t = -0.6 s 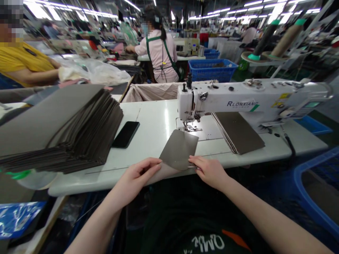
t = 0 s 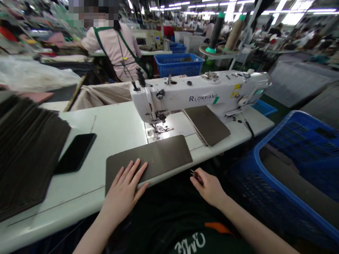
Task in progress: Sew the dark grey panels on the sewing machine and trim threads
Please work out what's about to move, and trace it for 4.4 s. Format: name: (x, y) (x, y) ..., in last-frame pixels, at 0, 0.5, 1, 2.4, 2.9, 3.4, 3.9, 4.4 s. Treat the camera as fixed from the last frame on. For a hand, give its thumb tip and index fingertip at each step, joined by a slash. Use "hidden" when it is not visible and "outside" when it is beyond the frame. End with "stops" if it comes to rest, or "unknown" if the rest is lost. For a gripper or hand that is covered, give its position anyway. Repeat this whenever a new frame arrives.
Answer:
dark grey fabric panel: (150, 161) (149, 161) (149, 161) (161, 202) (72, 187) outside outside outside
small thread snips: (197, 177) (195, 166) (203, 165) (209, 147) (198, 156) (215, 152) (216, 155) (62, 202)
right hand: (193, 179)/(195, 179) (193, 169)/(195, 172) (198, 165)/(199, 167) (199, 153)/(198, 157) (189, 158)/(184, 154) (206, 154)/(202, 149) (207, 157)/(205, 152) (59, 206)/(63, 203)

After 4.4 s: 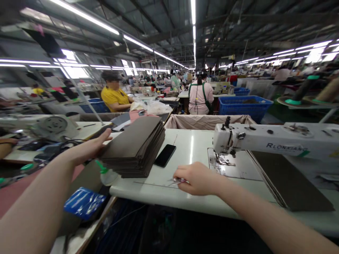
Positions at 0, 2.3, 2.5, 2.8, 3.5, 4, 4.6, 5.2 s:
dark grey fabric panel: (289, 180) (289, 180) (289, 176) (246, 197) (205, 192) (211, 189) stops
small thread snips: (180, 181) (295, 203) (301, 206) (232, 231) (226, 172) stops
right hand: (180, 183)/(179, 182) (284, 200)/(280, 181) (305, 207)/(290, 194) (233, 233)/(231, 227) (228, 174)/(222, 165) stops

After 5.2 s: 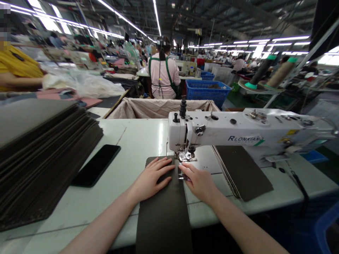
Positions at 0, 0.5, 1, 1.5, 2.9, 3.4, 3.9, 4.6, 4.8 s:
dark grey fabric panel: (163, 206) (162, 194) (162, 178) (162, 162) (160, 141) (159, 141) (163, 141) (127, 213) (152, 209)
small thread snips: (184, 178) (184, 178) (184, 178) (185, 177) (185, 177) (185, 177) (205, 209) outside outside
left hand: (170, 178)/(176, 167) (171, 180)/(177, 168) (170, 178)/(177, 168) (170, 178)/(176, 168) (170, 177)/(175, 165) (170, 176)/(175, 163) (172, 174)/(172, 156) (122, 231)/(130, 207) (139, 229)/(149, 209)
right hand: (187, 179)/(179, 166) (187, 179)/(179, 166) (187, 178)/(179, 166) (188, 178)/(179, 167) (188, 179)/(180, 167) (188, 179)/(180, 167) (188, 179)/(182, 167) outside/(229, 244) outside

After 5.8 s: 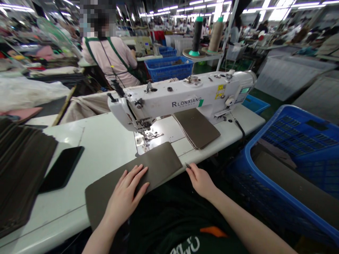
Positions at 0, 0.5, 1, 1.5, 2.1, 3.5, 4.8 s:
dark grey fabric panel: (135, 179) (136, 178) (134, 192) (154, 201) hidden outside outside
dark grey fabric panel: (198, 127) (198, 127) (198, 127) (198, 127) (198, 127) (197, 128) (138, 181)
small thread snips: (189, 167) (183, 173) (204, 152) (210, 151) (189, 183) (203, 150) (151, 150)
left hand: (148, 185)/(147, 168) (142, 193)/(146, 172) (70, 205)/(75, 199) (80, 204)/(90, 195) unknown
right hand: (189, 170)/(189, 172) (182, 171)/(177, 167) (189, 158)/(191, 159) (196, 158)/(200, 160) (181, 187)/(179, 187) (204, 148)/(197, 140) (152, 150)/(145, 144)

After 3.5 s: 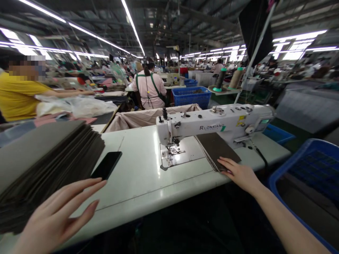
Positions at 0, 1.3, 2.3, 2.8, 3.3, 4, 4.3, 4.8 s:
dark grey fabric panel: (218, 150) (161, 188) (163, 182) (163, 182) (163, 182) (161, 182) (161, 182) (158, 176)
small thread snips: (225, 171) (175, 163) stops
left hand: (102, 201)/(112, 185) (166, 175)/(169, 161) (167, 174)/(170, 161) (167, 175)/(169, 161) (167, 174)/(169, 161) (167, 172)/(169, 161) stops
right hand: (226, 170)/(219, 161) (177, 164)/(171, 157) stops

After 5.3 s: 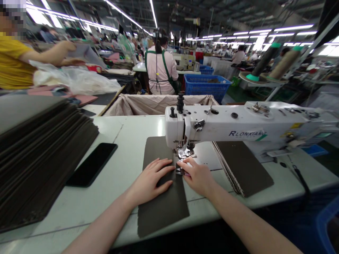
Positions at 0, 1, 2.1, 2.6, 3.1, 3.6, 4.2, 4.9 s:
dark grey fabric panel: (162, 179) (158, 149) (156, 138) (156, 138) (156, 138) (145, 163) (138, 208) (152, 208)
small thread snips: (184, 174) (185, 173) (184, 173) (184, 174) (185, 174) (186, 173) (225, 211) (214, 223)
left hand: (170, 182)/(177, 169) (170, 180)/(176, 167) (170, 177)/(174, 159) (170, 177)/(174, 160) (170, 177)/(173, 159) (159, 166)/(156, 157) (132, 214)/(149, 194) (149, 211)/(165, 193)
right hand: (185, 174)/(178, 163) (186, 174)/(178, 163) (186, 174)/(178, 164) (186, 174)/(178, 164) (185, 174)/(179, 165) (186, 173)/(181, 166) (218, 210)/(213, 214) (215, 233)/(214, 234)

